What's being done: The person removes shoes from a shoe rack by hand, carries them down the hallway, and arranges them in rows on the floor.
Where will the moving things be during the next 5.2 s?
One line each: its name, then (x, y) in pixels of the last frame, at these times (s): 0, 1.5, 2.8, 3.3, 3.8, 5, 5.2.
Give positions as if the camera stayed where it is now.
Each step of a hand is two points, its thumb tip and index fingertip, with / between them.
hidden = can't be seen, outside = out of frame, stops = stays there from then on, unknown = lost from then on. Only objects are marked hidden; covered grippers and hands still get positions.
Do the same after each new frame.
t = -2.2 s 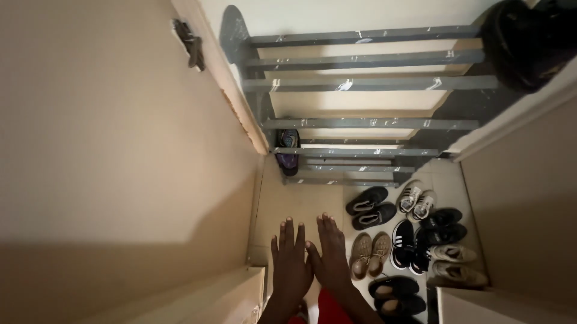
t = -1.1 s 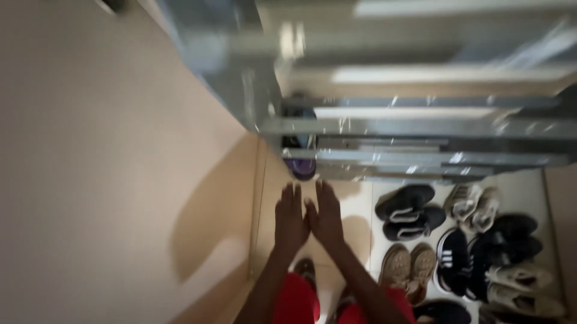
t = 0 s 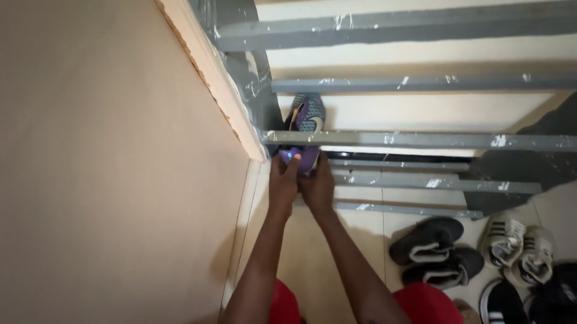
pair of purple and teal patterned cleats: (304, 133) (359, 170) (355, 165) (357, 161) (351, 157) (346, 161) (344, 162)
left hand: (296, 157)/(291, 151) (350, 201)/(329, 184) (339, 208)/(341, 207) (294, 171)/(294, 151) (306, 172)/(324, 159) (306, 205)/(306, 179) (303, 204)/(302, 179)
right hand: (292, 172)/(315, 150) (370, 205)/(386, 196) (341, 188)/(360, 186) (341, 188)/(357, 179) (339, 189)/(351, 185) (334, 196)/(348, 191) (334, 197)/(348, 191)

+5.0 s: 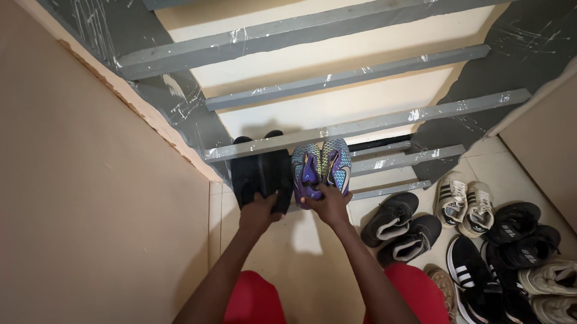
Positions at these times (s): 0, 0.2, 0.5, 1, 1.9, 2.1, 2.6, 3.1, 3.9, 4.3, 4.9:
pair of purple and teal patterned cleats: (321, 170) (319, 170) (322, 172) (342, 219) outside outside outside hidden hidden hidden hidden
pair of black shoes: (261, 175) (259, 173) (262, 173) (279, 254) outside outside outside outside hidden hidden hidden
left hand: (283, 217)/(277, 194) (280, 217)/(274, 195) (277, 220)/(269, 204) (286, 238)/(278, 235) outside outside outside outside unknown
right hand: (302, 201)/(315, 193) (301, 202)/(314, 193) (314, 201)/(322, 196) (333, 241)/(341, 238) outside outside outside unknown

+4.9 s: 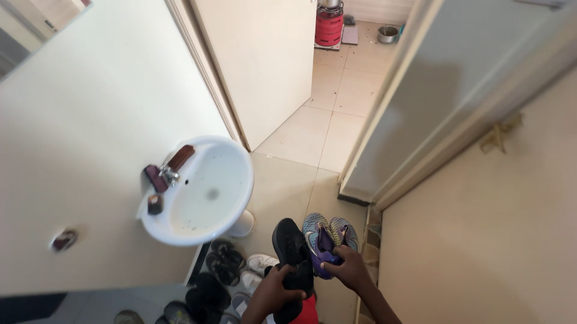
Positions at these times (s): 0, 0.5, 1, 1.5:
pair of purple and teal patterned cleats: (328, 241) (311, 179) (284, 152) (211, 172)
pair of black shoes: (291, 263) (275, 189) (259, 166) (194, 196)
left hand: (305, 299)/(294, 272) (289, 212)/(283, 197) (274, 176)/(264, 169) (217, 202)/(206, 201)
right hand: (324, 266)/(335, 258) (306, 196)/(315, 190) (281, 164)/(284, 159) (220, 187)/(219, 182)

